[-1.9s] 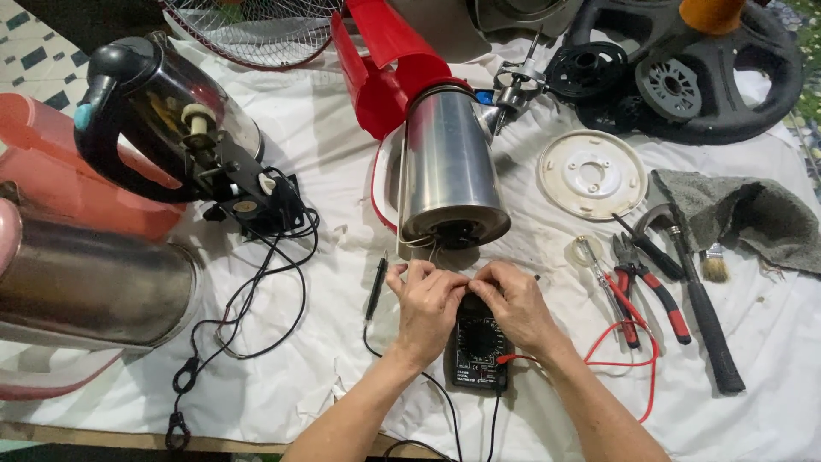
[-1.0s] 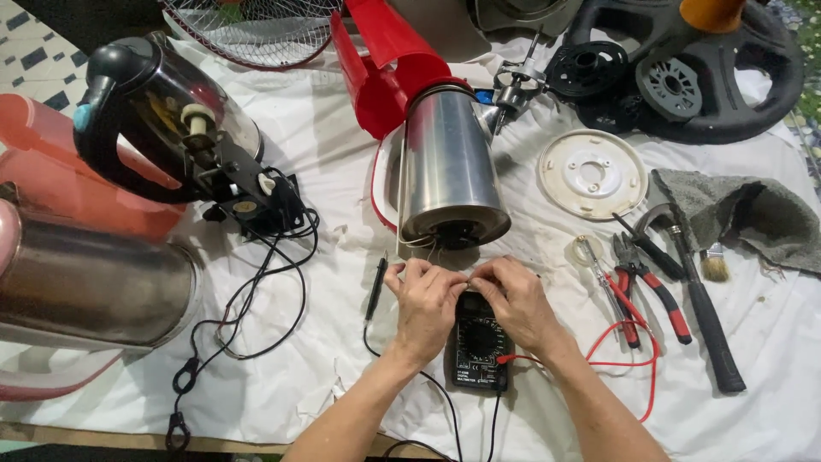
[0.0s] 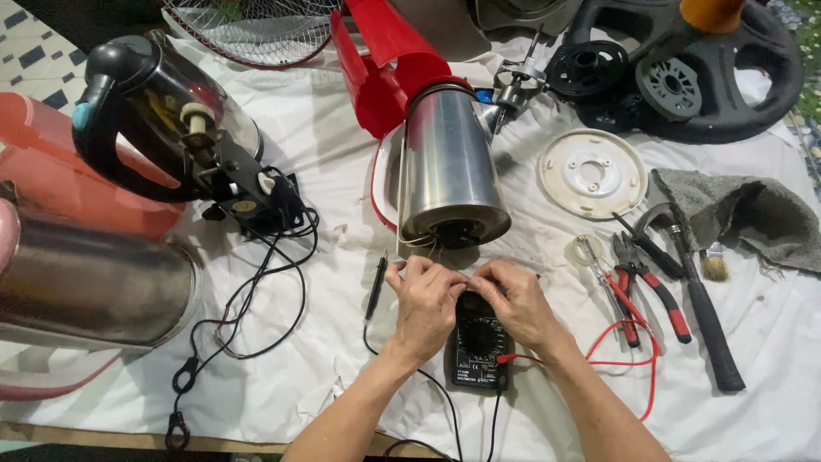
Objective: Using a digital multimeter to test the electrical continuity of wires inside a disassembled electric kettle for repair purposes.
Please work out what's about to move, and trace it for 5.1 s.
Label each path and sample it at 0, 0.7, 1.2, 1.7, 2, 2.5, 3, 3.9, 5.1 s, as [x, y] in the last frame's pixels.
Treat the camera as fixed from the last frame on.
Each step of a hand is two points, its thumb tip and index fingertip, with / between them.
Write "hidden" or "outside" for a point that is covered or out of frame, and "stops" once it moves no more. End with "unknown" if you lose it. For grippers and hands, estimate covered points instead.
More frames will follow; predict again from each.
left hand: [466, 282]/[463, 284] [466, 279]/[463, 280] [468, 283]/[466, 281] [464, 278]/[462, 271] [465, 277]/[466, 274] [449, 267]/[449, 264] [457, 278]/[452, 282] stops

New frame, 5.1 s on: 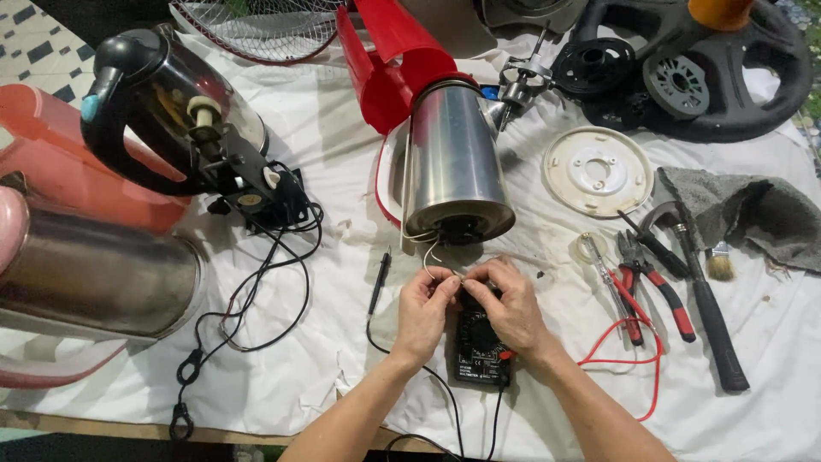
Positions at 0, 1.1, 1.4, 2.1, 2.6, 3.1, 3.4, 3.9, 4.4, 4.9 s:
left hand: [457, 277]/[458, 278] [472, 292]/[462, 285] [467, 291]/[457, 284] [462, 284]/[451, 278] [463, 283]/[453, 279] [457, 279]/[447, 267] [455, 280]/[453, 265] [434, 275]/[432, 271] [461, 300]/[450, 284] [427, 288]/[430, 276]
right hand: [464, 279]/[464, 282] [470, 270]/[472, 276] [467, 270]/[469, 277] [501, 256]/[504, 258] [586, 243]/[594, 240] [486, 285]/[487, 261] [462, 288]/[461, 283] [444, 310]/[444, 300] [432, 278]/[432, 279] [438, 260]/[435, 264]

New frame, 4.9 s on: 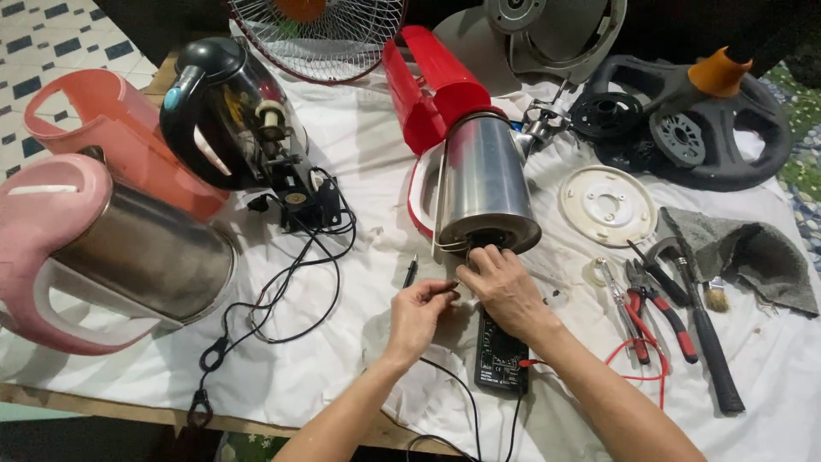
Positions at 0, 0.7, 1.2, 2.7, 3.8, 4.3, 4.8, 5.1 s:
thin white kettle wires: [462, 263] [463, 276] [460, 273] [459, 275] [452, 266] [449, 255] stops
left hand: [454, 294]/[457, 283] [461, 300]/[454, 282] [442, 275]/[449, 274] [438, 268]/[439, 266] [444, 263]/[451, 269] [430, 259]/[422, 262] [439, 252]/[440, 235] [446, 252]/[442, 240]
right hand: [467, 269]/[464, 272] [464, 272]/[470, 285] [462, 270]/[467, 276] [464, 270]/[464, 272] [456, 274]/[455, 273] [447, 270]/[453, 271] [452, 262]/[460, 264] [457, 261]/[460, 262]

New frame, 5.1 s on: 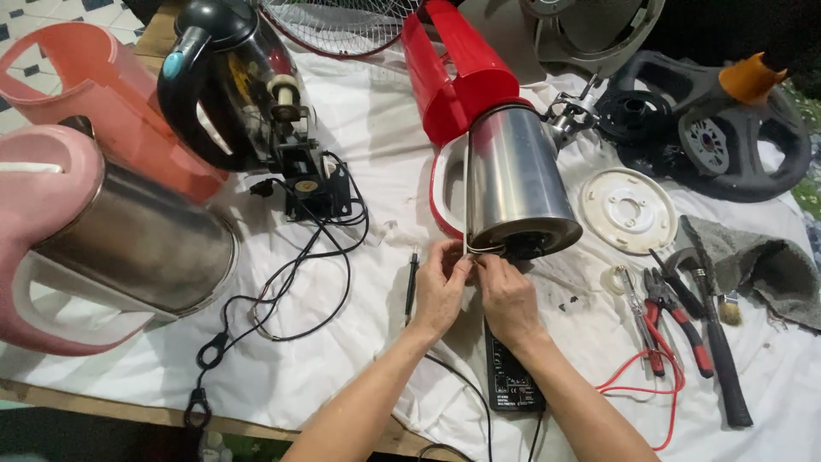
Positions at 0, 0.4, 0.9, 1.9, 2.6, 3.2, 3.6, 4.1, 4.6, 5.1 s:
thin white kettle wires: [475, 253] [475, 253] [476, 252] [480, 253] [493, 247] stops
red test probe: [654, 334] [654, 334] [654, 334] [654, 334] [654, 334] [654, 334] [654, 334] [654, 334] [654, 334] [636, 308]
clear-handled tester screwdriver: [631, 298] [631, 298] [631, 298] [631, 298] [631, 298] [631, 298] [631, 298] [646, 280] [632, 297] [640, 313]
left hand: [469, 255]/[464, 242] [471, 257]/[468, 250] [472, 257]/[469, 252] [483, 267]/[469, 250] [466, 266]/[461, 254] [483, 268]/[470, 248] [479, 267]/[466, 244] [480, 270]/[462, 247] [457, 262]/[446, 241] [411, 294]/[400, 286]
right hand: [477, 264]/[480, 265] [478, 262]/[481, 264] [479, 265]/[481, 264] [492, 262]/[492, 268] [537, 274]/[539, 272] [671, 307]/[672, 303] [633, 290]/[636, 287] [622, 281]/[631, 279] [592, 279]/[600, 265] [633, 314]/[642, 314]

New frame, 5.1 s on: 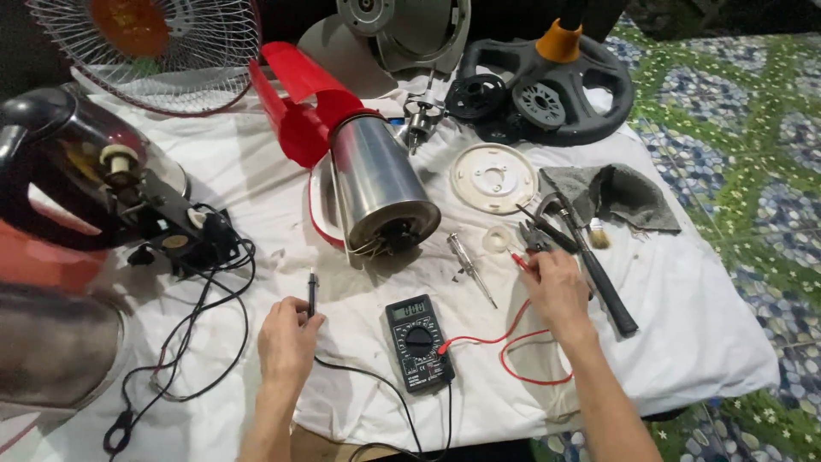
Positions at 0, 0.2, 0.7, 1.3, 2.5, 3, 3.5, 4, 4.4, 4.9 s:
black test probe: [312, 298] [312, 294] [360, 276] [362, 268] [365, 268] [364, 267] [367, 263] [376, 257] [378, 256] [374, 249]
red test probe: [522, 264] [534, 260] [448, 251] [448, 229] [447, 232] [445, 233] [445, 233] [435, 237] [414, 241] [423, 222]
left hand: [318, 316]/[307, 313] [308, 315]/[300, 305] [354, 301]/[359, 273] [356, 278]/[360, 263] [356, 281]/[358, 270] [358, 277]/[361, 266] [362, 274]/[364, 263] [372, 271]/[375, 258] [370, 272]/[374, 261] [366, 266]/[369, 254]
right hand: [523, 271]/[532, 268] [538, 272]/[545, 266] [455, 251]/[438, 242] [457, 226]/[441, 228] [450, 237]/[443, 230] [448, 239]/[440, 231] [452, 236]/[441, 229] [438, 243]/[430, 234] [419, 262]/[411, 250] [424, 237]/[414, 225]

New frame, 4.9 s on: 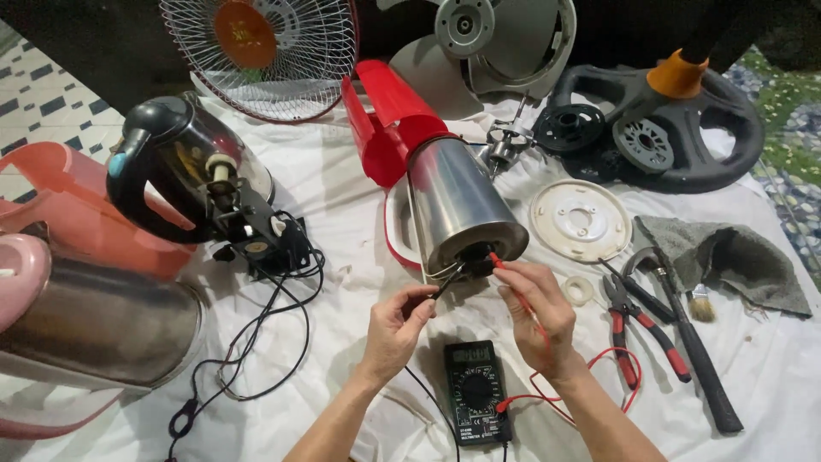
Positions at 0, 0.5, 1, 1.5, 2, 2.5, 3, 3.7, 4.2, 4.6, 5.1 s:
black digital multimeter: [477, 393] [477, 393] [477, 393] [477, 393] [477, 393] [477, 393] [477, 393] [476, 391] [473, 365] stops
black test probe: [444, 285] [445, 280] [458, 277] [447, 280] [414, 274] [407, 287] [424, 292] [444, 337] [438, 316] [427, 295] [440, 305]
red test probe: [507, 273] [511, 250] [528, 240] [525, 252] [498, 280] [505, 302] [522, 275] [521, 317] [517, 307] [523, 283] [518, 284]
left hand: [433, 301]/[437, 288] [437, 295]/[442, 280] [449, 287]/[458, 273] [442, 287]/[446, 278] [411, 279]/[415, 269] [403, 291]/[409, 283] [418, 300]/[424, 291] [442, 345]/[441, 362] [433, 325]/[438, 340] [422, 311]/[427, 307] [435, 323]/[446, 319]
right hand: [503, 286]/[494, 271] [505, 250]/[496, 242] [524, 239]/[512, 233] [521, 256]/[514, 247] [490, 289]/[486, 276] [512, 322]/[500, 307] [524, 275]/[518, 271] [522, 305]/[504, 325] [528, 295]/[505, 308] [542, 283]/[520, 278] [537, 283]/[514, 278]

